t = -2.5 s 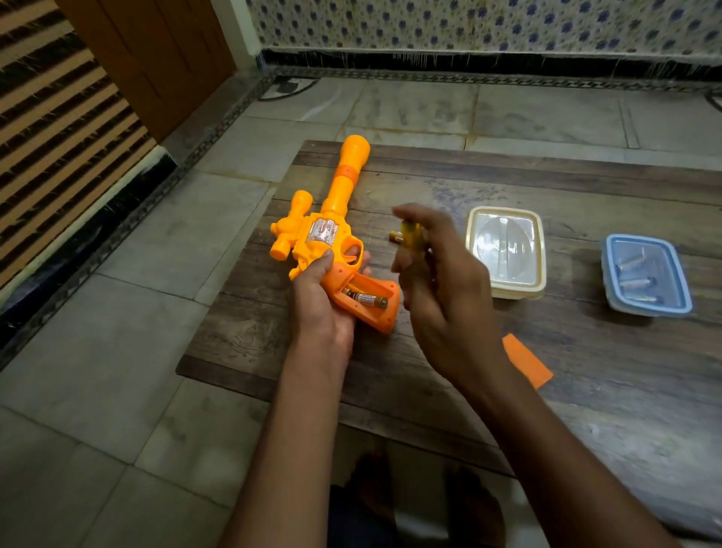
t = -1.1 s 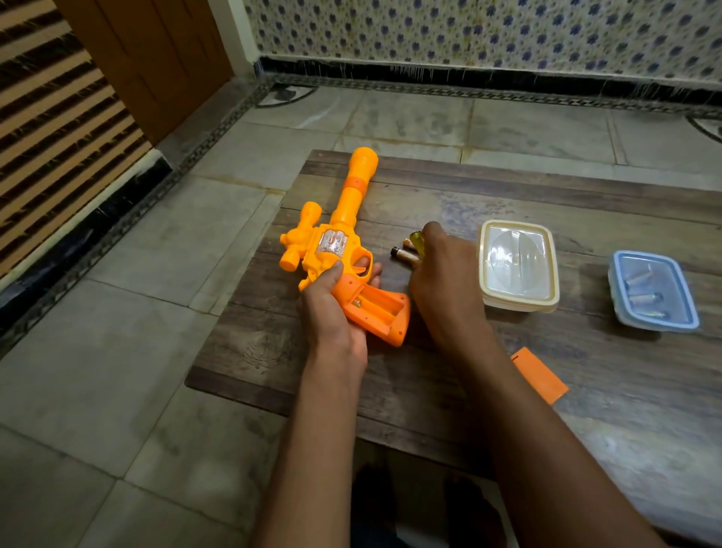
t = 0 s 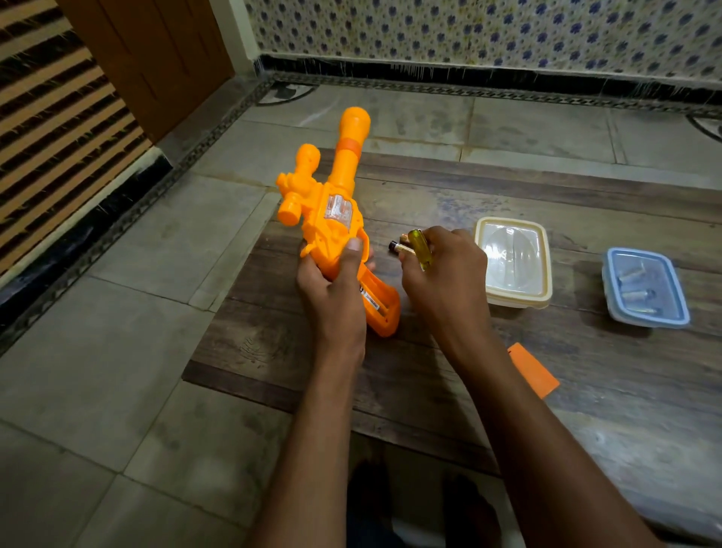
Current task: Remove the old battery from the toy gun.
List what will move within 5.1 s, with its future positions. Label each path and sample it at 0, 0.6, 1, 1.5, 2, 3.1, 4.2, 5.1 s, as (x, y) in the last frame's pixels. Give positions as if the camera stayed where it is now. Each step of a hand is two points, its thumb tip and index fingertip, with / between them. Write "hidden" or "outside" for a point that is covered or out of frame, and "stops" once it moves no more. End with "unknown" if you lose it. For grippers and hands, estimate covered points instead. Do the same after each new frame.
orange toy gun: (337, 220) (311, 231) (314, 231) (312, 229) (359, 199) (340, 202) (326, 245) (318, 256)
yellow screwdriver: (420, 246) (363, 196) (366, 204) (381, 195) stops
gold and black AA battery: (371, 299) (356, 300) (360, 298) (356, 299) hidden (395, 277) (394, 269) (391, 262)
left hand: (354, 240)/(336, 229) (329, 248)/(318, 237) (334, 248)/(324, 240) (330, 243)/(314, 235) (385, 228)/(338, 198) (364, 217)/(326, 197) (329, 274)/(307, 276) (344, 285)/(293, 293)
right hand: (409, 245)/(419, 243) (379, 192)/(367, 186) (372, 203)/(360, 198) (368, 201)/(361, 198) (380, 264)/(352, 286) (392, 282)/(381, 265) (400, 284)/(402, 275) (407, 281)/(405, 268)

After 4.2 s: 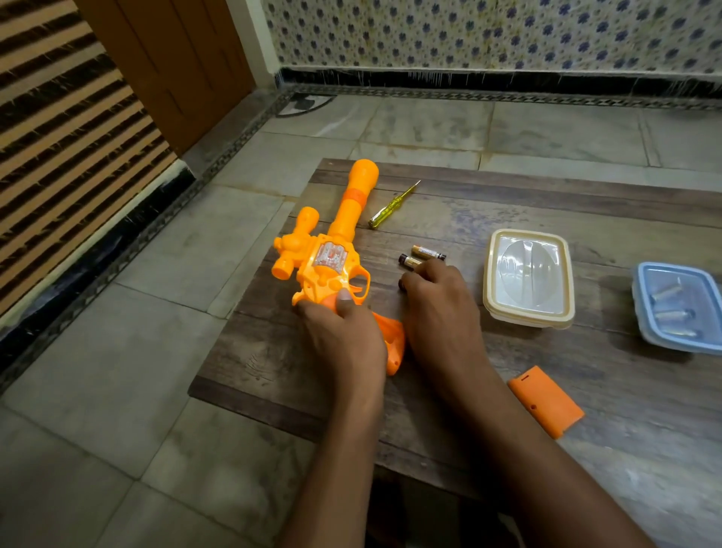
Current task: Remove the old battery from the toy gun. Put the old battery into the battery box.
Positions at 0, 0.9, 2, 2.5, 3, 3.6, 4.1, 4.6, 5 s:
gold and black AA battery: (404, 284) (400, 277) (448, 278) stops
larger white plastic box: (528, 287) (528, 287) (544, 284) (552, 283) (555, 285) (531, 282) (532, 285) (543, 281) (549, 299)
clear lid with beige rim: (530, 275) (530, 275) (544, 270) (547, 264) (550, 265) (527, 270) (526, 256) (539, 260) (493, 261)
left hand: (335, 289)/(314, 291) (351, 300)/(299, 309) (496, 311)/(516, 279) (507, 289)/(511, 265) (476, 293)/(507, 264) (542, 275)/(513, 268) (500, 252)/(494, 272) (494, 274)/(503, 252) (425, 243)/(440, 249)
right hand: (411, 299)/(413, 289) (417, 297)/(416, 282) (562, 318)/(573, 270) (508, 299)/(561, 249) (510, 295)/(552, 262) (505, 305)/(525, 268) (495, 319)/(530, 265) (515, 304)/(556, 259) (542, 330)/(576, 273)

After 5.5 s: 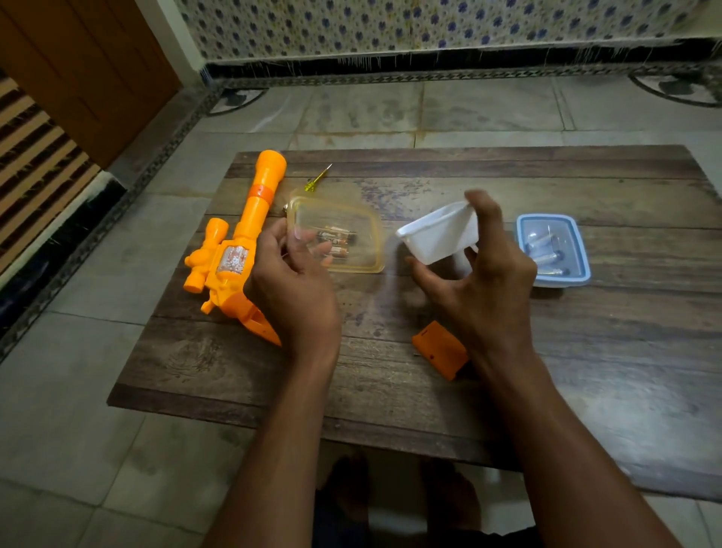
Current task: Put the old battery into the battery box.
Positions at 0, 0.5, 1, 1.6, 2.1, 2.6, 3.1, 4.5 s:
larger white plastic box: (440, 234) (426, 244) (431, 242) (438, 235) stops
clear lid with beige rim: (336, 235) (334, 238) (340, 236) (381, 172) (406, 173) stops
left hand: (287, 231)/(289, 219) (287, 239)/(290, 224) (295, 241)/(297, 223) (346, 185)/(340, 164) (370, 173)/(378, 170) (340, 239)/(355, 223) (348, 238)/(358, 213) (381, 207)/(387, 201)
right hand: (412, 255)/(475, 191) (399, 281)/(455, 268) (396, 277)/(446, 267) (412, 237)/(453, 236) (421, 243)/(450, 239) (431, 242)/(456, 226) (440, 238)/(462, 222) (448, 246)/(459, 236)

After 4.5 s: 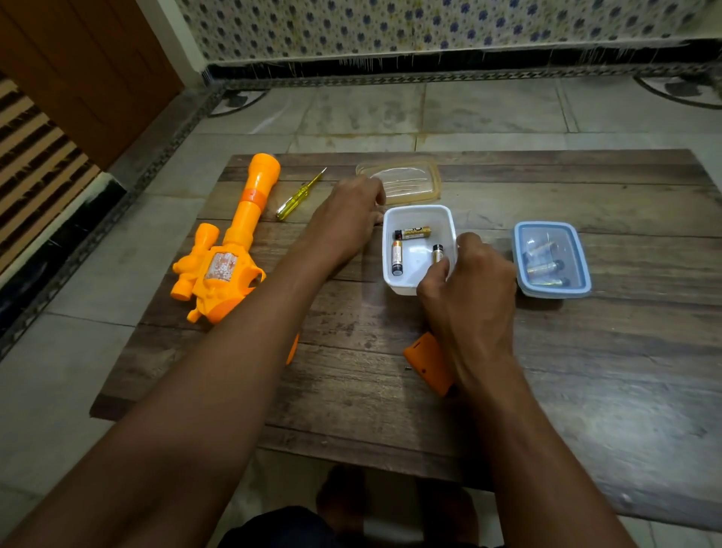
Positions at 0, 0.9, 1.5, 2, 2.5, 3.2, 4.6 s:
larger white plastic box: (419, 247) (419, 247) (419, 247) (419, 247) (419, 247) (424, 237) (455, 247)
clear lid with beige rim: (400, 181) (403, 182) (446, 203) (430, 233) (430, 232) (424, 231) (456, 240)
left hand: (376, 212)/(381, 206) (366, 200)/(367, 192) (395, 220)/(413, 223) (393, 234)/(387, 246) (402, 237)/(396, 198) (384, 197)/(406, 215) (422, 216)/(417, 211)
right hand: (443, 254)/(455, 244) (461, 245)/(473, 250) (478, 212)/(478, 207) (457, 243)/(468, 239) (458, 247)/(463, 214) (469, 222)/(450, 219) (488, 204)/(474, 238)

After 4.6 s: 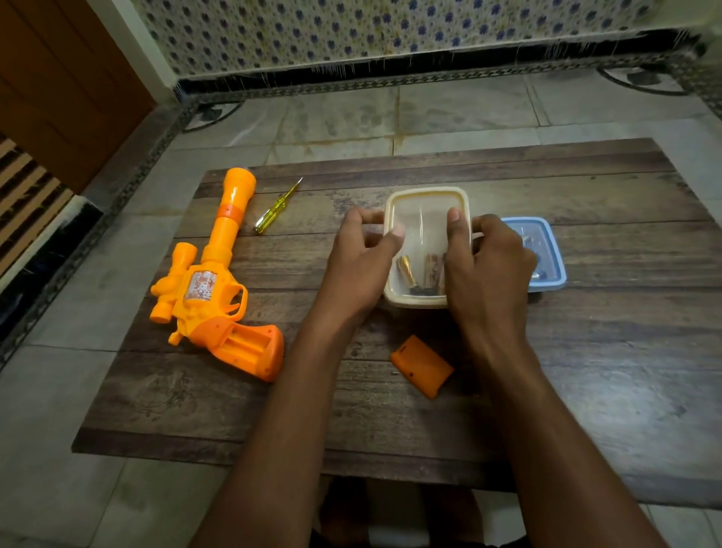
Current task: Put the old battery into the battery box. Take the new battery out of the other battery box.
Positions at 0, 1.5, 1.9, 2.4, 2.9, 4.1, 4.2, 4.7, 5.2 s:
larger white plastic box: (426, 252) (463, 260) stops
clear lid with beige rim: (426, 245) (463, 251) stops
small white plastic box: (537, 261) (469, 220) (409, 229) (400, 250) (359, 258) (344, 250) (342, 251) (328, 252) (338, 258)
blue plastic lid: (536, 253) (467, 212) (407, 222) (399, 242) (360, 250) (347, 237) (345, 238) (330, 238) (340, 235)
bunch of AA batteries: (534, 258) (463, 229) (404, 237) (395, 258) (357, 265) hidden hidden hidden hidden
left hand: (397, 221)/(392, 217) (405, 211)/(425, 229) (373, 224)/(387, 224) (366, 245)/(384, 248) (327, 230)/(363, 228) (322, 232)/(365, 246) (321, 232)/(359, 245) (298, 223)/(330, 239) (311, 224)/(341, 234)
right hand: (460, 206)/(450, 238) (512, 208)/(503, 211) (442, 263)/(437, 205) (376, 291)/(413, 197) (348, 299)/(387, 205) (350, 267)/(347, 253) (353, 262)/(349, 251) (337, 258)/(345, 251) (351, 254)/(351, 259)

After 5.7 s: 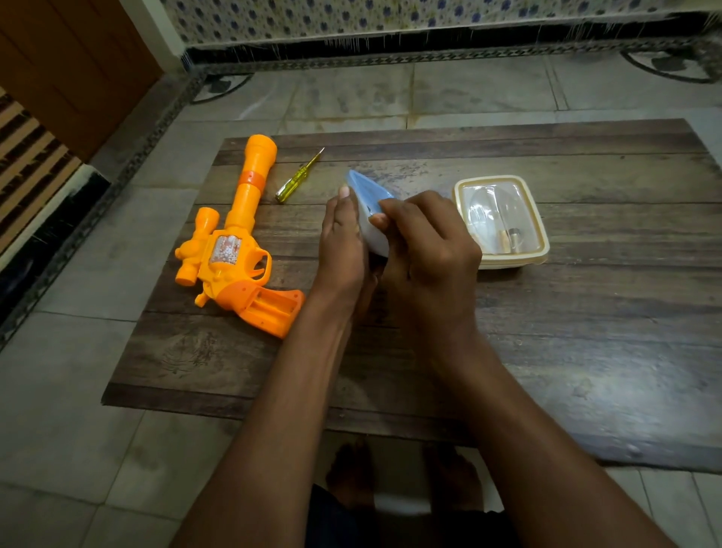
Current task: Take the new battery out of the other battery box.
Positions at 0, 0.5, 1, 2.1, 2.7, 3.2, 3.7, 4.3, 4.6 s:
small white plastic box: (370, 223) (354, 223) (357, 221) (339, 227) (349, 224) (368, 222) (397, 212) (331, 203) (335, 210)
blue plastic lid: (372, 197) (353, 199) (355, 200) (407, 200) stops
bunch of AA batteries: hidden hidden hidden (333, 224) (343, 221) (379, 241) (417, 262) stops
left hand: (345, 189)/(370, 203) (329, 192)/(372, 201) (334, 195)/(379, 201) (319, 211)/(357, 216) (316, 201)/(352, 205) (347, 185)/(366, 186) (396, 175)/(391, 171) (326, 184)/(290, 179) (347, 196)/(300, 191)
right hand: (395, 208)/(390, 212) (397, 219)/(383, 204) (409, 210)/(388, 200) (433, 201)/(434, 176) (394, 221)/(409, 205) (405, 195)/(372, 217) (417, 209)/(386, 201) (400, 228)/(386, 209) (402, 233)/(389, 214)

